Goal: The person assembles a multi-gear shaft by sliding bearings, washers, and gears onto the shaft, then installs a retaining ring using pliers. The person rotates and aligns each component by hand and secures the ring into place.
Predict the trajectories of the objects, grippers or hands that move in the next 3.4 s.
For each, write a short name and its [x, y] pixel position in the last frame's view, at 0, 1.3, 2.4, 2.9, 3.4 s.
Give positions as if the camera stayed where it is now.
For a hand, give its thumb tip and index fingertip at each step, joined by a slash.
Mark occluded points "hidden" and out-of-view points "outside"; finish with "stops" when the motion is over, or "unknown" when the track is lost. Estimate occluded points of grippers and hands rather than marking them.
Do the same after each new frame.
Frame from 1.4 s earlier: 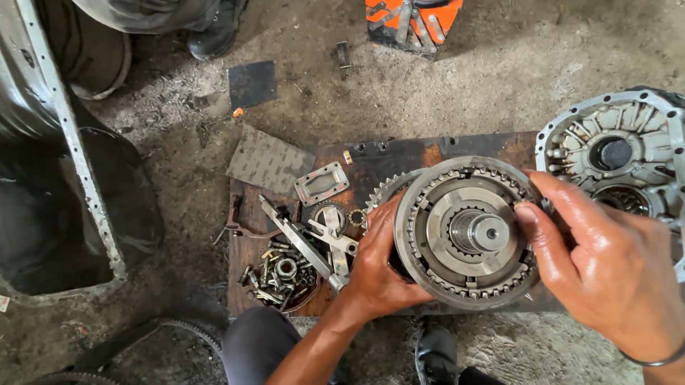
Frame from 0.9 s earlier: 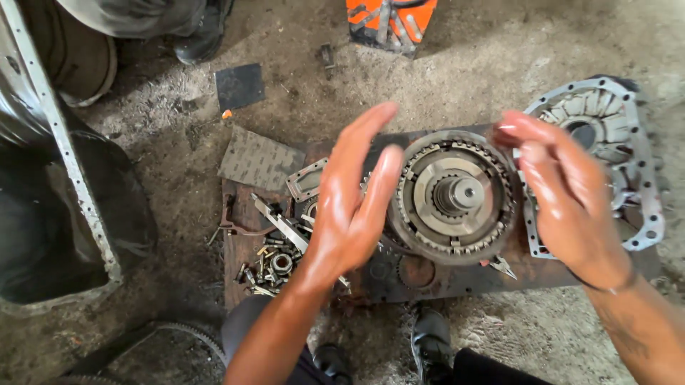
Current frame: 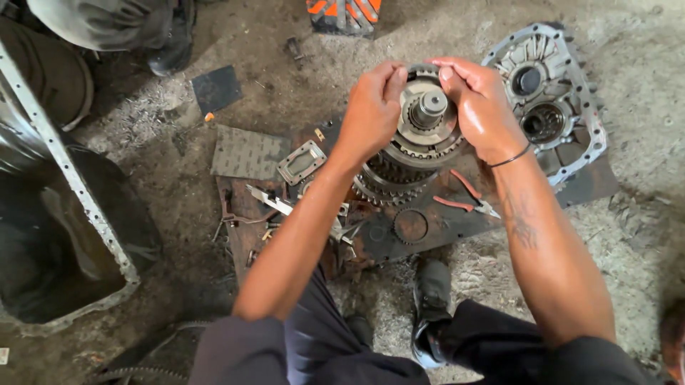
multi-gear shaft assembly: [412, 139] [403, 141] [402, 151] [402, 151] [396, 153]
left hand: [404, 71]/[406, 71] [401, 67]/[409, 69] [397, 45]/[385, 29] [385, 41]/[378, 56] unknown
right hand: [442, 68]/[425, 68] [461, 106]/[452, 75] [475, 39]/[474, 36] [470, 53]/[460, 73] [452, 117]/[450, 116]

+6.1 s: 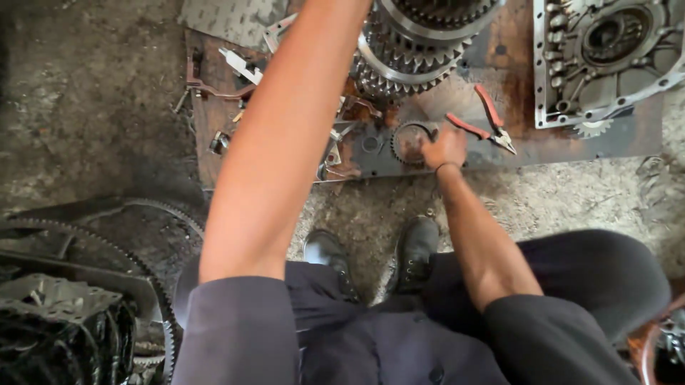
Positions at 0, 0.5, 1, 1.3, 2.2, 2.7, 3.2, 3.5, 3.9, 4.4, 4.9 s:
toothed synchronizer ring: [412, 143] [511, 62] outside outside outside outside outside outside outside outside outside
right hand: [424, 133]/[442, 126] [509, 62]/[523, 52] outside outside outside outside outside outside outside outside outside

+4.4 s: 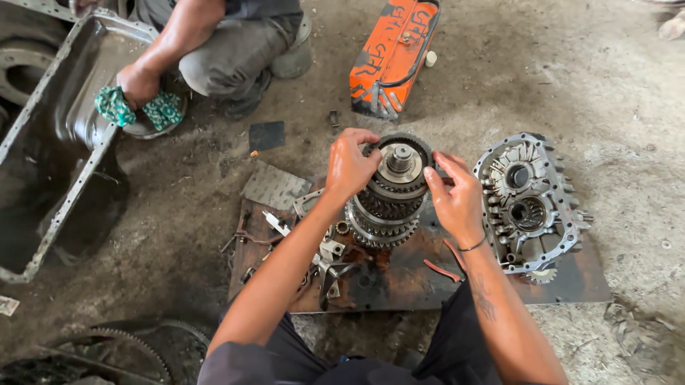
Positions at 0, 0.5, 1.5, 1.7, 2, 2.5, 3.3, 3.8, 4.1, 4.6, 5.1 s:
toothed synchronizer ring: [401, 161] [401, 162] [402, 171] [406, 173] hidden hidden hidden hidden hidden [402, 143] [402, 143]
small retaining ring: [365, 280] [365, 280] [365, 280] [365, 280] [365, 280] [365, 280] [365, 280] [372, 284] [368, 268] [295, 226] [344, 131]
red-handled pliers: [449, 264] [449, 264] [449, 264] [449, 264] [449, 264] [449, 264] [449, 264] [449, 264] [449, 264] [450, 261] [478, 226]
left hand: [377, 152]/[375, 140] [377, 149]/[377, 140] [381, 159]/[377, 154] [385, 159]/[378, 158] unknown
right hand: [428, 171]/[434, 153] [422, 178]/[432, 158] [433, 178]/[429, 164] [440, 175]/[435, 166] [465, 167]/[470, 180] [503, 193]/[499, 201] [397, 278]/[396, 274] [386, 282]/[393, 277] [388, 265]/[388, 265] [450, 271]/[463, 242] [462, 226]/[472, 214]

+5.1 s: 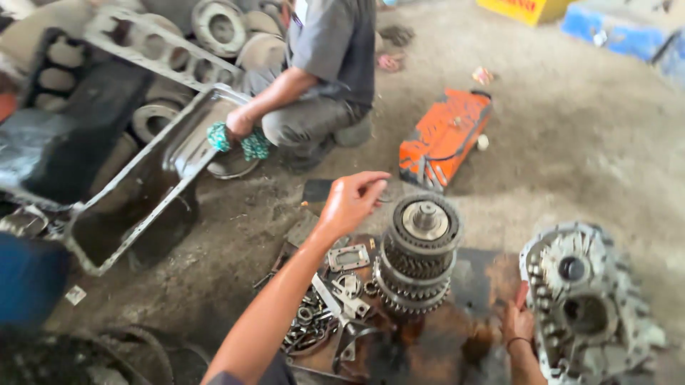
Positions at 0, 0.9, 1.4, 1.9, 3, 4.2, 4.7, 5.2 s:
small retaining ring: [381, 199] [452, 195] [458, 185] [441, 179] [412, 174] [406, 173] [397, 169] [404, 184]
red-handled pliers: [521, 299] [537, 226] [540, 167] [505, 165] [471, 160] [456, 153] [447, 157] [449, 159]
left hand: [380, 185]/[385, 178] [430, 198]/[429, 195] [440, 222]/[426, 197] [433, 224]/[423, 196] [430, 225]/[420, 197] [431, 225]/[420, 196] [432, 224]/[420, 197] [418, 207]/[400, 189]
right hand: [507, 299]/[519, 288] [536, 216]/[531, 199] [544, 160]/[534, 131] [544, 134]/[517, 139] [488, 122]/[480, 125] [461, 121]/[458, 110] [461, 126]/[463, 107] [462, 123]/[455, 112]

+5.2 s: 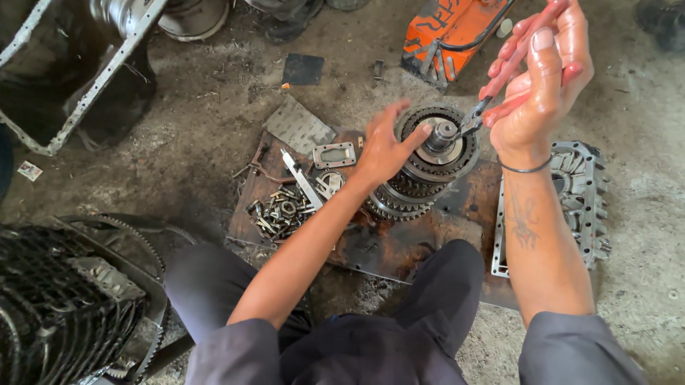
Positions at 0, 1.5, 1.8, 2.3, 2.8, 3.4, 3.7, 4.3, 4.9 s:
red-handled pliers: [503, 91] [495, 101] [493, 93] [501, 90] [502, 91] [496, 98] [492, 101] [476, 102] [482, 114]
left hand: [427, 130]/[410, 99] [425, 132]/[417, 105] [427, 131]/[418, 104] [430, 130]/[417, 94] [436, 150]/[438, 119] [437, 154]/[430, 126] [435, 155]/[432, 123] [432, 157]/[433, 125] [429, 157]/[433, 128]
right hand: [544, 34]/[535, 9] [537, 33]/[525, 62] [528, 40]/[512, 53] [541, 41]/[526, 33] [552, 44]/[528, 32] [546, 29]/[525, 63] [536, 38]/[536, 63] [499, 47]/[496, 63] [515, 76]/[517, 64]

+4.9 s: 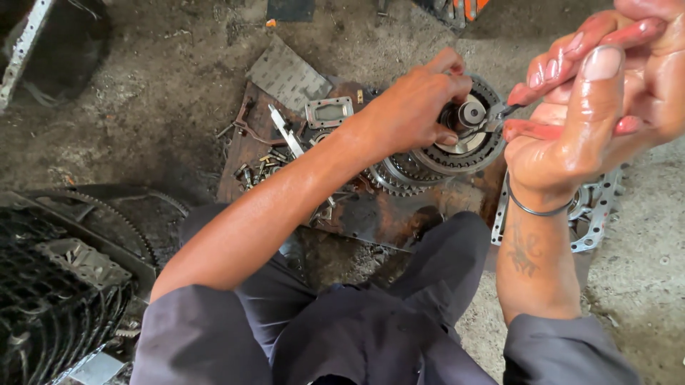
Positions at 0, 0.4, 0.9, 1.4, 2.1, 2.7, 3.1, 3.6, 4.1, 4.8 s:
small retaining ring: [469, 117] [472, 111] [473, 108] [482, 110] [481, 111] [487, 115] stops
red-handled pliers: [541, 107] [545, 101] [549, 85] [568, 98] [569, 85] [565, 85] [563, 83] [558, 93] [555, 96] [555, 105]
left hand: [451, 140]/[461, 104] [454, 133]/[457, 109] [453, 133]/[458, 107] [461, 133]/[467, 102] [461, 132]/[471, 99] [463, 124]/[499, 74] [453, 116]/[472, 91] [453, 122]/[470, 92] [454, 133]/[471, 100] [455, 136]/[483, 86]
right hand: [605, 58]/[609, 37] [617, 51]/[629, 29] [627, 29]/[623, 32] [661, 56]/[630, 41] [666, 22]/[651, 37] [645, 24]/[638, 51] [633, 20]/[615, 40] [648, 9]/[616, 49] [642, 6]/[590, 67] [630, 29]/[594, 64]

